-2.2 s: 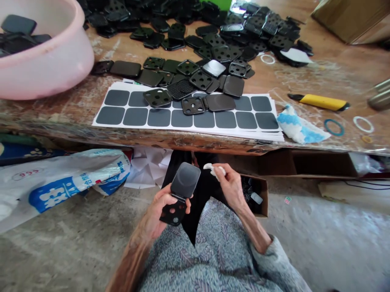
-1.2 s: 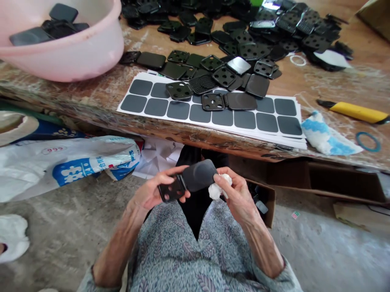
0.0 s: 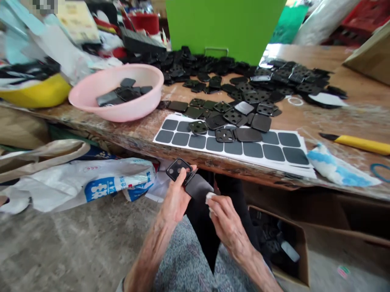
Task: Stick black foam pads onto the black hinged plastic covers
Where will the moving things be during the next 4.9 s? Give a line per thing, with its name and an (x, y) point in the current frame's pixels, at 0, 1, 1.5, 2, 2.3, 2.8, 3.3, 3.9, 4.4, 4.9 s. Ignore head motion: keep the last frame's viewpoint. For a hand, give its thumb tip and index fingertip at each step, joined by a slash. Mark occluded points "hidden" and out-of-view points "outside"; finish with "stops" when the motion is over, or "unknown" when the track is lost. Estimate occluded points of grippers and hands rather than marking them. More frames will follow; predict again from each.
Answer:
black hinged plastic cover: (189, 180) (203, 194) (211, 198) (195, 180) (186, 169) (182, 97) hidden hidden hidden hidden
crumpled white tissue: (210, 200) (218, 230) (228, 221) (252, 200) (317, 132) (303, 117) (313, 122) stops
black hinged plastic cover: (238, 135) (238, 135) (238, 135) (238, 135) (238, 135) (238, 135) (238, 135) (236, 134) (236, 132) (233, 116)
black hinged plastic cover: (207, 125) (207, 125) (207, 125) (207, 125) (207, 125) (207, 125) (207, 125) (205, 125) (212, 112) (200, 100)
left hand: (188, 168)/(194, 168) (201, 180)/(203, 174) (200, 189)/(197, 171) unknown
right hand: (214, 207)/(203, 200) (222, 210)/(213, 201) (235, 208)/(230, 193) (256, 191)/(248, 195) (316, 111)/(302, 126) (295, 114)/(291, 113) (250, 122)/(251, 115) (248, 147)/(248, 134) (251, 147)/(249, 135) (257, 139)/(256, 129)

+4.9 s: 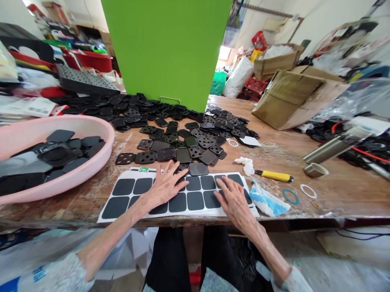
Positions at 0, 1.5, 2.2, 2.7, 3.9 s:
black hinged plastic cover: (191, 170) (181, 166) stops
left hand: (183, 176)/(184, 167) (208, 205)/(207, 192) (204, 207)/(207, 193) (211, 215)/(208, 195) (208, 210)/(208, 195)
right hand: (213, 191)/(211, 180) (230, 201)/(222, 197) (235, 202)/(228, 198) unknown

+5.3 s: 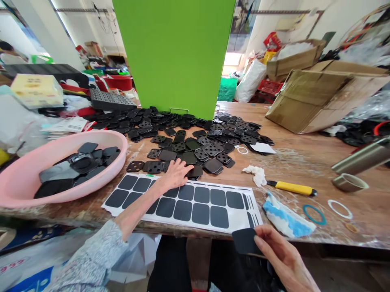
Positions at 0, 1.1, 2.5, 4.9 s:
black hinged plastic cover: (188, 171) (196, 209) (196, 212) hidden
black foam pad: (247, 242) (208, 234) (198, 232) hidden
left hand: (186, 177)/(193, 169) (187, 199)/(204, 203) (186, 203)/(202, 205) unknown
right hand: (254, 238)/(250, 236) (220, 228)/(217, 233) (210, 228)/(209, 232) (219, 213)/(213, 209)

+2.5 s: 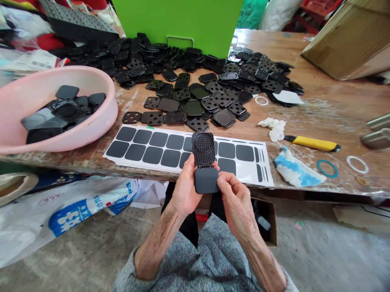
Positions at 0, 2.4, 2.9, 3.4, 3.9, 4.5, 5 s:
black hinged plastic cover: (164, 118) (164, 118) (164, 118) (164, 118) (166, 101) (193, 146) (191, 155)
black foam pad: (227, 167) (227, 167) (227, 167) (272, 160) (259, 170) (208, 144) (224, 175)
right hand: (220, 177)/(217, 181) (227, 165)/(221, 161) (230, 163)/(227, 163) (277, 166)/(275, 162) (270, 174)/(263, 167) (208, 171)/(216, 150) (237, 178)/(239, 170)

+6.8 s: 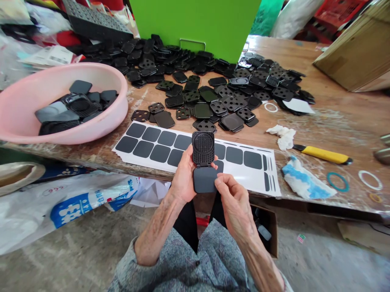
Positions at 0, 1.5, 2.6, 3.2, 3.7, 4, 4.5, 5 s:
black hinged plastic cover: (161, 116) (161, 116) (161, 116) (159, 111) (176, 115) (206, 154) (198, 161) (195, 159)
black foam pad: (212, 169) (212, 169) (212, 169) (248, 181) (240, 143) (235, 117) (229, 141) (230, 157)
right hand: (217, 179)/(216, 183) (215, 164)/(208, 160) (216, 161)/(210, 161) (262, 181)/(265, 166) unknown

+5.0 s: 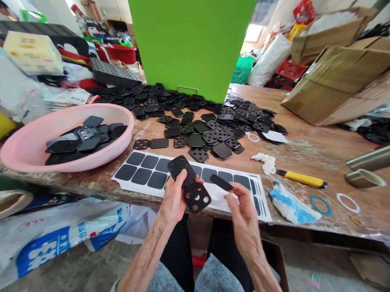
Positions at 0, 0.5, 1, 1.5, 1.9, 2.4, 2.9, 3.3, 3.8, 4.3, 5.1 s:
black hinged plastic cover: (190, 185) (196, 192) (200, 194) (201, 195) (200, 195) (200, 194) (200, 193) (197, 193) hidden hidden hidden
black foam pad: (221, 182) (225, 211) (203, 212) (204, 212) (203, 211) (202, 211) (202, 210) (199, 208) hidden hidden hidden
left hand: (188, 169)/(191, 173) (185, 171)/(201, 178) (189, 173)/(205, 178) (190, 174)/(206, 176) (190, 174)/(205, 176) (190, 174)/(205, 175) (190, 174)/(205, 175) (186, 173)/(203, 178) unknown
right hand: (227, 195)/(228, 188) (237, 210)/(235, 217) (216, 210)/(217, 221) (216, 210)/(217, 220) (213, 209)/(216, 219) (213, 209)/(214, 218) (212, 210)/(213, 216) (207, 210)/(211, 206) (245, 181)/(239, 177) (242, 181)/(235, 177) (241, 176)/(237, 180)

